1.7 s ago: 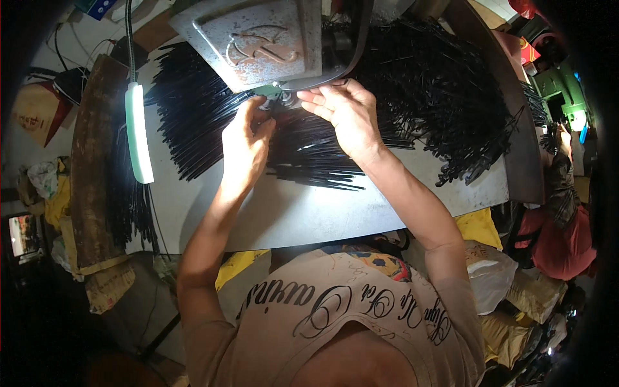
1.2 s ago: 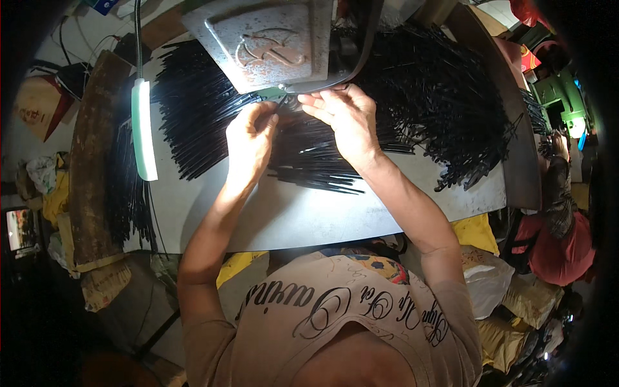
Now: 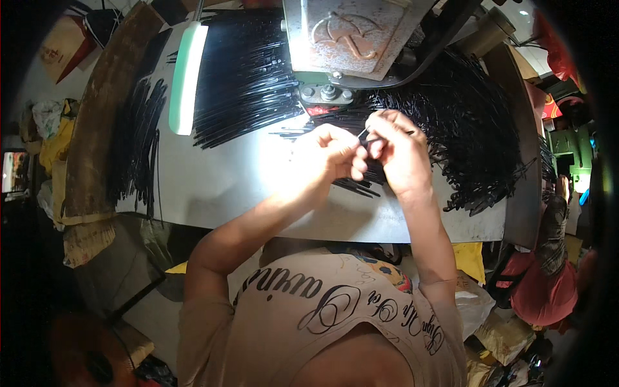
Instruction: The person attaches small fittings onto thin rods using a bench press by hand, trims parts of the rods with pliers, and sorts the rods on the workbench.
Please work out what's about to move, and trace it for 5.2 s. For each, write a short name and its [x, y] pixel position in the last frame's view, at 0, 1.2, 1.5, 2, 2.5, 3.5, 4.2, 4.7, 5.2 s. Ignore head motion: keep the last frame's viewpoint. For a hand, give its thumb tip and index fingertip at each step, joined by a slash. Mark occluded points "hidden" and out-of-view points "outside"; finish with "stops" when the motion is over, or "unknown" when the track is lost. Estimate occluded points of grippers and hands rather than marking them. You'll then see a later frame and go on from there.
black hinged umbrella rib: [372, 140] [370, 134] [360, 124] [353, 122] [351, 122] [332, 99] [332, 85] stops
left hand: [350, 136]/[351, 139] [302, 116]/[306, 97] [301, 111]/[306, 96] [298, 110]/[304, 96] [298, 109]/[302, 95] [326, 146]/[324, 111] [299, 78]/[307, 87] stops
right hand: [376, 120]/[373, 121] [362, 110]/[363, 120] [347, 97]/[350, 113] [340, 96]/[343, 113] [338, 97]/[341, 113] [371, 92]/[361, 93] [376, 84]/[360, 81] [379, 87]/[363, 85] [378, 88]/[362, 86]

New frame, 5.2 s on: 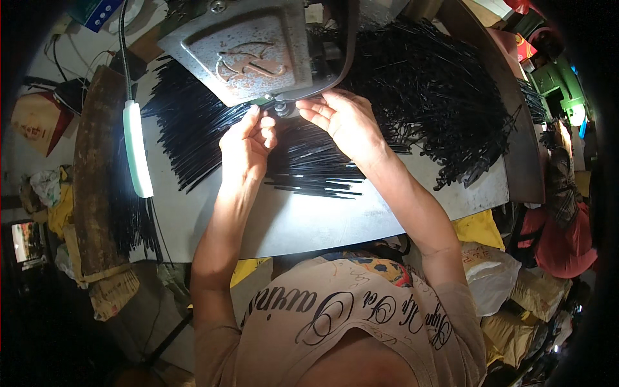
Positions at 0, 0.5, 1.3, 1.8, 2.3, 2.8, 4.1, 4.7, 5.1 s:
black hinged umbrella rib: [282, 103] [281, 103] [282, 102] [276, 104] [280, 114] [299, 137] [265, 168] stops
left hand: [253, 108]/[262, 113] [252, 108]/[260, 112] [257, 108]/[266, 114] [248, 112]/[260, 117] [241, 112]/[250, 118] [261, 122]/[262, 127] [271, 135]/[271, 127] stops
right hand: [328, 89]/[312, 92] [330, 93]/[314, 95] [328, 90]/[312, 91] [319, 88]/[304, 92] [412, 132]/[407, 121] [374, 132]/[378, 124] [294, 110]/[301, 124] [291, 111]/[299, 126] [290, 112]/[292, 123]

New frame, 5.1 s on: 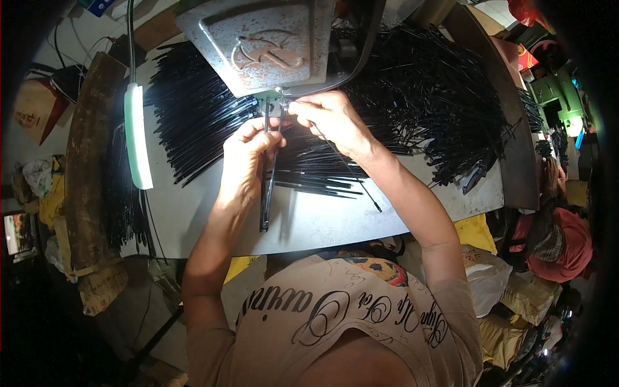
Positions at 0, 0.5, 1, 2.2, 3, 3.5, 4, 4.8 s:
black hinged umbrella rib: [269, 164] [271, 161] [277, 161] [228, 162] hidden hidden hidden hidden
black hinged umbrella rib: hidden hidden hidden hidden [395, 112] [336, 106] [292, 97] [286, 97]
left hand: [278, 132]/[277, 125] [279, 129]/[277, 137] [284, 123]/[281, 132] [233, 128]/[228, 129] [292, 134]/[294, 131] [282, 135]/[283, 127] [262, 126]/[261, 121] [266, 131]/[264, 126]
right hand: [296, 107]/[297, 119] [295, 114]/[290, 124] [289, 110]/[295, 126] [390, 121]/[386, 116] [394, 100]/[398, 96] [354, 89]/[349, 87] [328, 89]/[317, 88] [322, 91]/[311, 89]

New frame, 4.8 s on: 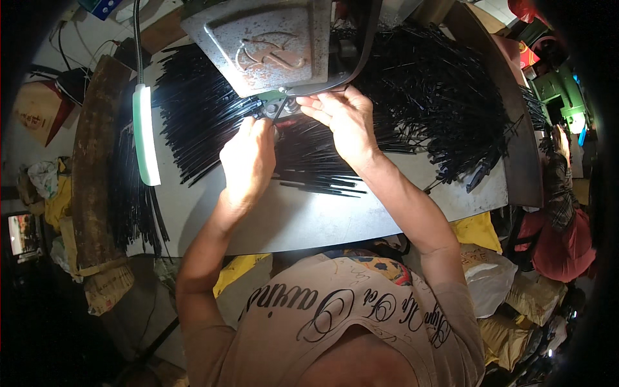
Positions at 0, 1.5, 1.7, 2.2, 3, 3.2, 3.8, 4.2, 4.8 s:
black hinged umbrella rib: [290, 97] [331, 140] [327, 142] [321, 139] [324, 134] [316, 132] [307, 129] [307, 129] [271, 151]
black channel rod: hidden hidden hidden [260, 136] [249, 142] [248, 136] [248, 135] [248, 135] [268, 166]
left hand: [272, 130]/[269, 126] [231, 150]/[233, 146] [230, 150]/[230, 146] [254, 139]/[251, 133] [270, 145]/[270, 132] [260, 132]/[262, 109] [270, 129]/[269, 109] [271, 131]/[270, 111] [273, 153]/[275, 161]
right hand: [325, 90]/[315, 89] [318, 116]/[323, 128] [313, 117]/[318, 131] [307, 114]/[311, 128] [311, 113]/[315, 125] [303, 109]/[306, 123] [298, 103]/[300, 118] [298, 102]/[300, 117] [291, 107]/[293, 120]

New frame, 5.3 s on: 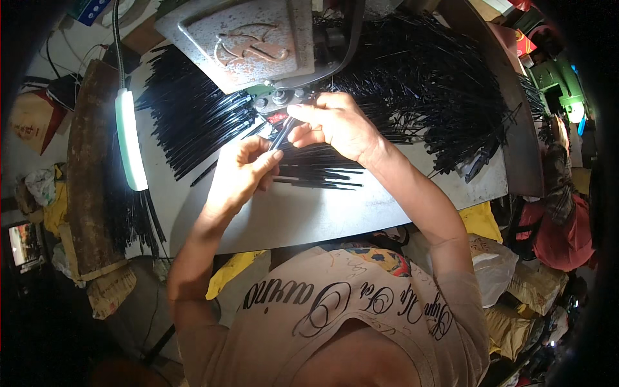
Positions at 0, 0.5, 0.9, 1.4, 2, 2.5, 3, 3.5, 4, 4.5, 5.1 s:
black hinged umbrella rib: [280, 137] [279, 94] [280, 88] [282, 89] [286, 92] [287, 110] [278, 114] [281, 126] [282, 144] [331, 147] [351, 142]
left hand: [280, 151]/[278, 159] [296, 136]/[297, 131] [248, 92]/[257, 98] [249, 96]/[260, 102] [252, 97]/[263, 105] [278, 116]/[283, 114] [282, 120]/[283, 121] [282, 129]/[280, 134] [307, 153]/[307, 131] [336, 172]/[341, 163] [339, 167]/[345, 158]
right hand: [296, 107]/[292, 113] [332, 76]/[318, 78] [322, 72]/[308, 76] [323, 79]/[307, 76] [350, 85]/[342, 88] [343, 101]/[331, 104] [336, 106]/[324, 109] [339, 103]/[329, 109] [347, 119]/[337, 130] [435, 171]/[429, 168] [484, 168]/[484, 156]

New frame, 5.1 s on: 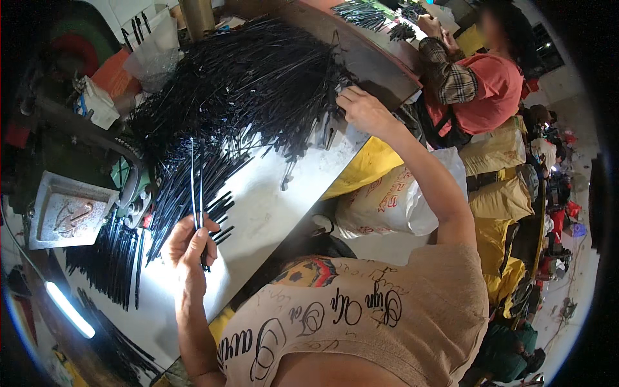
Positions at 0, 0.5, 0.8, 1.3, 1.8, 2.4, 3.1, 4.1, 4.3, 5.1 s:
black hinged umbrella rib: [197, 203] [197, 202] [195, 204] [191, 203] [185, 218] [181, 220] [181, 220] [185, 228] [189, 227] [183, 211]
black-handled pliers: [330, 122] [357, 102] [381, 81] [344, 102] [235, 196] [240, 188] [207, 214] [222, 220] [228, 222] [223, 211]
left hand: [202, 229]/[202, 218] [201, 224]/[200, 211] [197, 227]/[199, 214] [194, 223]/[200, 213] [187, 236]/[194, 228] [186, 240]/[192, 229] [183, 247]/[190, 240] [182, 258]/[179, 247] [186, 257]/[181, 246] [176, 246]/[172, 235]
right hand: [350, 112]/[342, 102] [357, 110]/[353, 99] [360, 96]/[363, 96] [332, 131]/[322, 115] [280, 212]/[280, 195] [274, 200]/[260, 192] [250, 180]/[219, 167] [271, 199]/[247, 175] [274, 199]/[251, 177] [272, 193]/[225, 175]

